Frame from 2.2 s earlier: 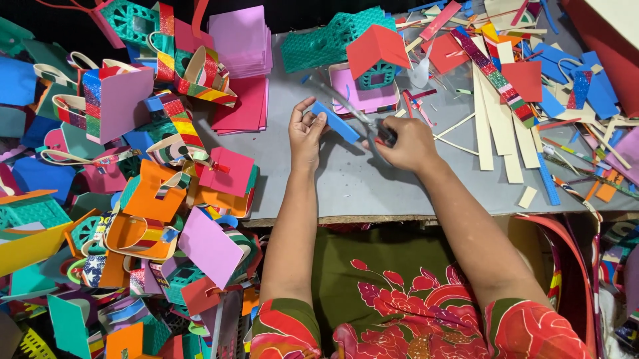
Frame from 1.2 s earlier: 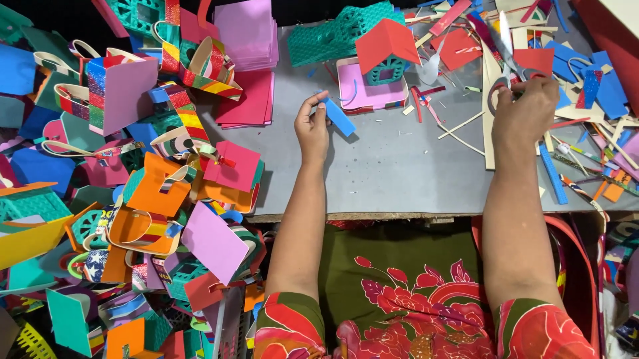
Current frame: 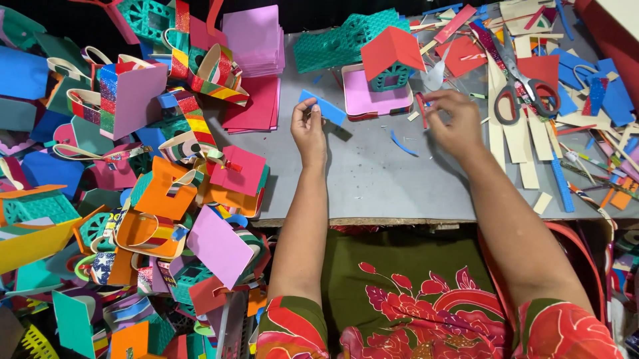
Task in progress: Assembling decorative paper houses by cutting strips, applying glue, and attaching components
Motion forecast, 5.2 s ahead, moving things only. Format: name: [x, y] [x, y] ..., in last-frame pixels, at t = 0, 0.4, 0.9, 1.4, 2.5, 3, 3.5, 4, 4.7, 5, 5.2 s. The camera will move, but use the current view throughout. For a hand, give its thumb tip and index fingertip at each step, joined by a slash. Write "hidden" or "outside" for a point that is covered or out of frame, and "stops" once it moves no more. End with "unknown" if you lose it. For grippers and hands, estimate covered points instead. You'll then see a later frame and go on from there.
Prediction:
blue foam rectangle: [323, 108] [316, 103] [316, 102] [318, 104] [335, 104] [362, 120] [364, 120] [362, 117] [354, 113] [350, 111] [349, 109]
scissors with red and grey handles: [520, 82] [519, 76] [516, 77] [475, 96] stops
rainbow patterned foam piece: hidden hidden hidden hidden [532, 36] [395, 107] [388, 112] [417, 97] [572, 48] stops
multicolored glitter strip: [490, 48] [490, 48] [490, 48] [490, 48] [490, 48] [490, 48] [490, 48] [490, 48] [490, 48] [540, 71] [529, 69]
cream strip with patterned side: [496, 130] [496, 130] [498, 99] [464, 134] stops
left hand: [315, 107]/[314, 101] [320, 107]/[309, 92] [318, 107]/[310, 92] [323, 111]/[312, 92] [342, 118]/[307, 87] [364, 131]/[346, 93] [368, 132]/[349, 93] [361, 128]/[346, 91] [353, 124]/[337, 91] [350, 121]/[332, 90] [349, 120]/[330, 89]
right hand: [427, 111]/[428, 117] [503, 94]/[527, 83] [509, 96]/[537, 80] [496, 92]/[500, 81] [546, 55]/[572, 42] [405, 121]/[414, 112] [396, 128]/[405, 118] [421, 114]/[432, 105] [538, 94]/[539, 90] [523, 94]/[533, 92] [514, 94]/[524, 91]

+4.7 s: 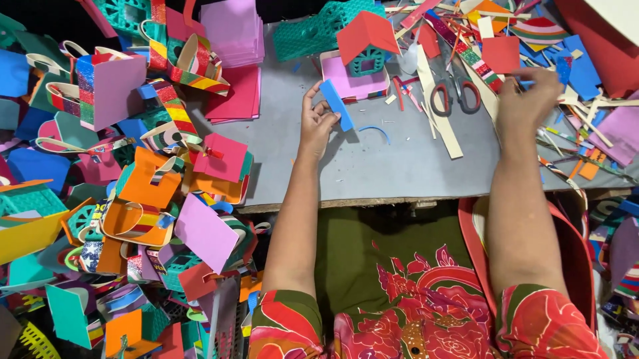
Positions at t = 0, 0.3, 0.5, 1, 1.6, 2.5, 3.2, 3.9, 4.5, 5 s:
blue foam rectangle: [336, 105] [332, 103] [331, 102] [329, 105] [330, 103] [326, 102] [326, 102] [325, 98] [322, 100] [311, 102]
multicolored glitter strip: [469, 55] [488, 40] [479, 39] [494, 56] [494, 56] [494, 56] [494, 56] [494, 56] [477, 54] [353, 90]
red foam square: [501, 55] [501, 55] [501, 55] [501, 55] [501, 55] [501, 55] [504, 42] [526, 45] stops
cream strip with patterned side: [439, 114] [439, 114] [439, 114] [419, 96] [444, 66] [401, 81] stops
long cream strip: hidden hidden hidden hidden hidden [448, 57] [428, 100] stops
left hand: [336, 116]/[319, 84] [333, 113]/[314, 83] [332, 112]/[312, 82] [329, 113]/[312, 85] [328, 112]/[310, 87] [325, 112]/[312, 88] [325, 111]/[312, 89] [326, 110]/[319, 94] [326, 116]/[307, 90] [316, 112]/[302, 97]
right hand: [510, 80]/[510, 76] [497, 81]/[505, 78] [488, 81]/[496, 77] [438, 124]/[448, 124] [462, 89]/[464, 87] [468, 82]/[473, 80] [499, 101]/[510, 98] [469, 99]/[475, 96] [477, 85]/[480, 78] [387, 126]/[386, 110]

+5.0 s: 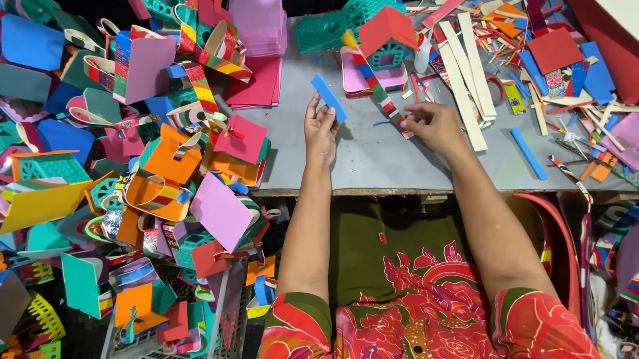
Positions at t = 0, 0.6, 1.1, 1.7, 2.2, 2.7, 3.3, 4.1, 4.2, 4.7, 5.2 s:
blue foam rectangle: [329, 99] [341, 101] [344, 97] [347, 99] [352, 101] stops
multicolored glitter strip: [377, 88] [373, 108] stops
small white glue bottle: [422, 56] [424, 57] [435, 61] [415, 95] [416, 96] [418, 95] [419, 94] [418, 97] [418, 97] [418, 96] [421, 92]
left hand: [333, 109]/[320, 93] [344, 114]/[325, 89] [345, 116]/[333, 94] [344, 112]/[334, 89] [347, 114]/[340, 93] stops
right hand: [404, 127]/[404, 111] [416, 71]/[434, 54] [415, 80]/[421, 75] [414, 98]/[416, 92] [419, 90]/[414, 92] [420, 89]/[417, 93] [420, 89]/[417, 93] [418, 90]/[417, 94] [418, 90]/[417, 95] [418, 91]/[417, 95] [425, 84]/[423, 89]

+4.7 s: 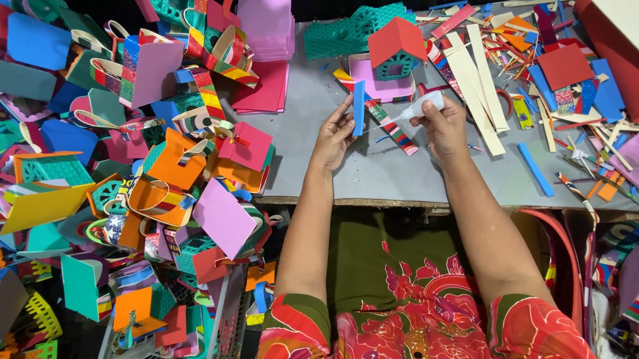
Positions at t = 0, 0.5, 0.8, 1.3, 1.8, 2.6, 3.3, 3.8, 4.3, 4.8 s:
small white glue bottle: [424, 105] [428, 101] [434, 98] [435, 98] [437, 94] [441, 91] [447, 88] [446, 88] [453, 87] [457, 80]
right hand: [425, 100]/[423, 104] [431, 93]/[429, 98] [435, 90]/[432, 96] [437, 89]/[434, 94] [439, 87]/[435, 91] [446, 84]/[442, 87] [449, 80]/[447, 83] [449, 80]/[446, 83] [457, 79]/[455, 81] [457, 87]/[476, 79]

